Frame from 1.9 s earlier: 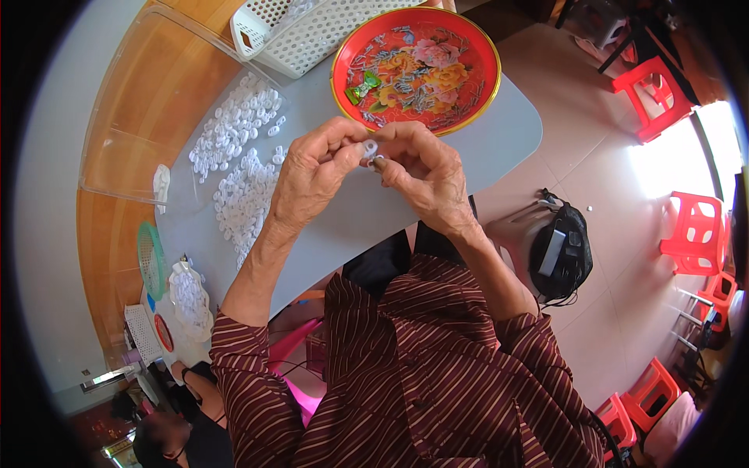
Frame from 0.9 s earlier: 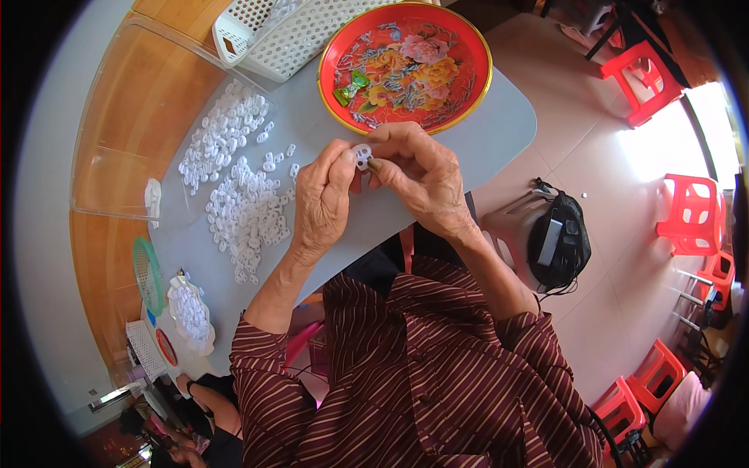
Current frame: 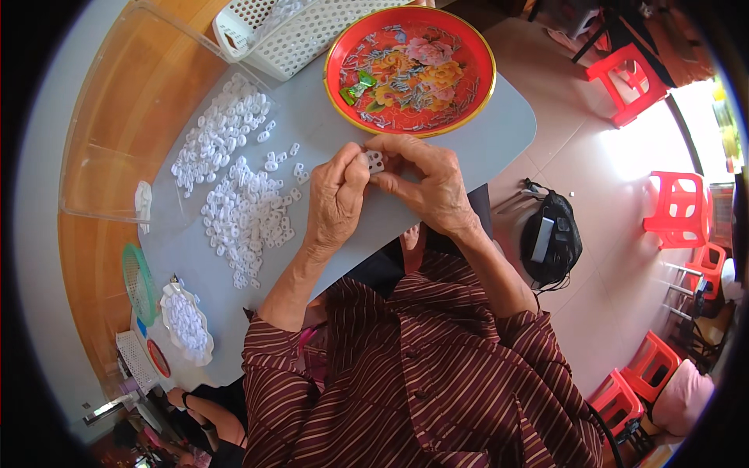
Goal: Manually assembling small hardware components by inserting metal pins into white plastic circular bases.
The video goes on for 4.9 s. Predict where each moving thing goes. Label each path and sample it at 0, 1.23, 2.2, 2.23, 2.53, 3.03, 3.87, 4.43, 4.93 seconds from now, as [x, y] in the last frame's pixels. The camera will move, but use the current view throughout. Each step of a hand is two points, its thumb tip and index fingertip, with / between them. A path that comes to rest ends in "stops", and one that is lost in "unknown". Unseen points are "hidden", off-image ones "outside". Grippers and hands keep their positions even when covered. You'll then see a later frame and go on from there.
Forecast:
white plastic base: [294, 149] [294, 149] [297, 153] [297, 150] [299, 128] [347, 138] [361, 152] [365, 151] [359, 154]
left hand: [361, 155]/[357, 166] [368, 155]/[371, 170] [391, 158]/[401, 165] [390, 158]/[398, 165] [368, 158]/[377, 171] [345, 139]/[356, 142] [361, 152]/[365, 159] stops
right hand: [379, 179]/[373, 145] [382, 173]/[381, 152] [312, 137]/[313, 137] [310, 136]/[313, 137] [317, 119]/[316, 118] [362, 132]/[357, 130] [389, 68]/[392, 67] [389, 66]/[391, 62] [398, 89]/[389, 85]

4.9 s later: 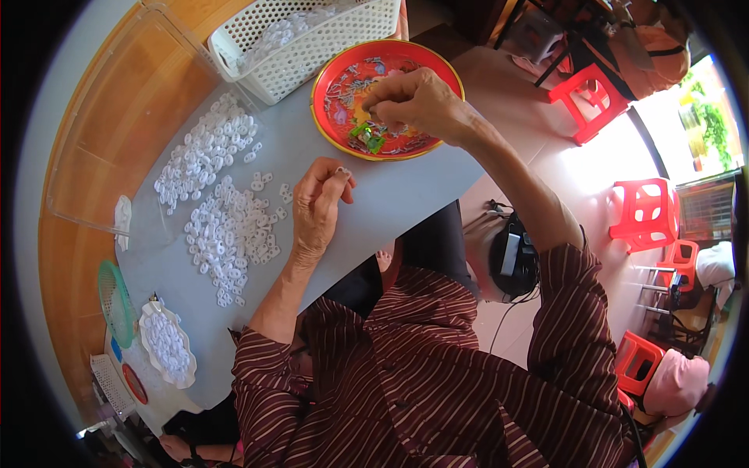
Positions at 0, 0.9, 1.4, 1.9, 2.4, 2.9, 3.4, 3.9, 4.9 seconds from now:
white plastic base: [344, 173] [368, 194] [370, 194] [374, 195] [374, 190] [374, 189] [373, 181] [390, 177] [386, 177]
small metal pin: [364, 110] [372, 185] [374, 188] [376, 186] [375, 184] [375, 182] [373, 177] [390, 171] [388, 170]
left hand: [345, 172]/[346, 178] [360, 189]/[364, 196] [364, 190]/[365, 198] [369, 194]/[369, 199] [372, 193]/[367, 194] [370, 192]/[368, 191] [370, 191]/[368, 188] [296, 174]/[296, 171] [352, 182]/[356, 176]
right hand: [381, 115]/[372, 111] [385, 189]/[378, 166] [388, 191]/[382, 165] [388, 190]/[383, 168] [384, 184]/[385, 182] [382, 184]/[383, 183] [383, 181]/[381, 180] [392, 178]/[391, 174] [386, 177]/[383, 170]

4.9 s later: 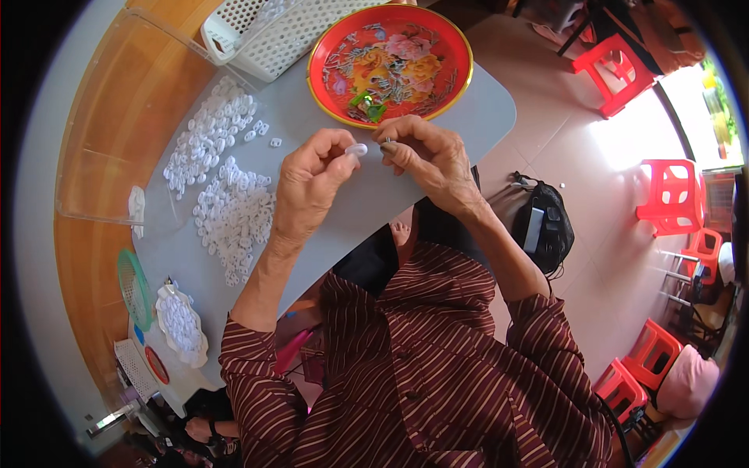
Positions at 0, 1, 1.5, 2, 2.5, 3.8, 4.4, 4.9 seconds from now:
white plastic base: [385, 149] [381, 149] [377, 154] [379, 156] [379, 155] [373, 161] [378, 167] [379, 166]
small metal pin: [387, 140] [381, 145] [375, 150] [374, 152] [375, 151] hidden hidden hidden
white oval plastic cap: [357, 150] [364, 139] [370, 141] [367, 138] [371, 141] [372, 152] [377, 159] [379, 161]
left hand: [350, 155]/[355, 150] [354, 143]/[368, 148] [362, 139]/[369, 147] [360, 135]/[373, 142] [365, 136]/[372, 146] [359, 146]/[355, 159] [363, 156]/[360, 167] [365, 155]/[369, 165]
right hand: [385, 148]/[383, 141] [386, 151]/[382, 143] [384, 158]/[379, 128] [387, 162]/[381, 130] [386, 161]/[381, 128] [375, 177]/[370, 142] [381, 179]/[378, 154] [379, 173]/[379, 155]

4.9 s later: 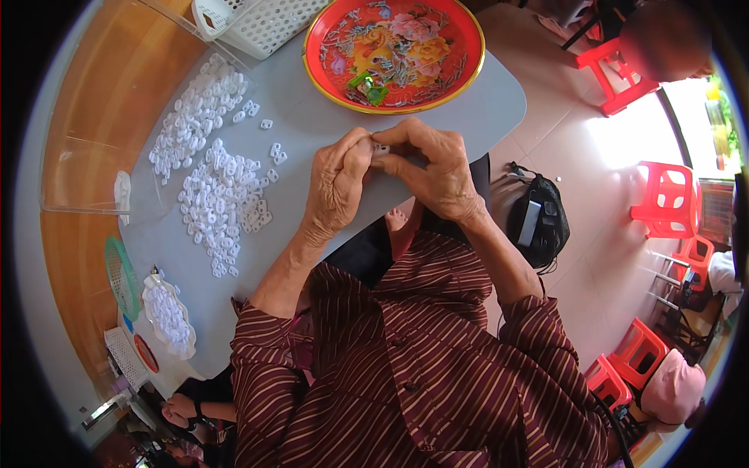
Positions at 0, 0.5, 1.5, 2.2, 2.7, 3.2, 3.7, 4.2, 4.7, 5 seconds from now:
white plastic base: [380, 152] [380, 74] hidden hidden hidden hidden hidden hidden hidden hidden
white oval plastic cap: [380, 147] [378, 67] hidden hidden hidden hidden hidden hidden hidden hidden
white plastic base: [267, 123] [267, 123] [268, 118] [340, 120] [346, 115] [360, 130] [371, 134] [372, 135] [372, 132] [365, 131]
small metal pin: hidden hidden hidden hidden hidden hidden hidden hidden [383, 30] [369, 107]
left hand: [366, 140]/[369, 151] [373, 137]/[380, 154] [389, 138]/[394, 149] [324, 114]/[345, 129] [341, 120]/[363, 126] [357, 132]/[365, 151] [362, 135]/[368, 162] [366, 138]/[374, 158] [366, 135]/[375, 157] [362, 133]/[373, 154]
right hand: [380, 160]/[381, 141] [384, 74]/[380, 59] [282, 106]/[283, 109] [347, 109]/[342, 106] [360, 116]/[358, 109] [382, 42]/[384, 41] [392, 19]/[382, 16] [403, 17]/[401, 14] [388, 29]/[395, 21] [386, 108]/[380, 101]

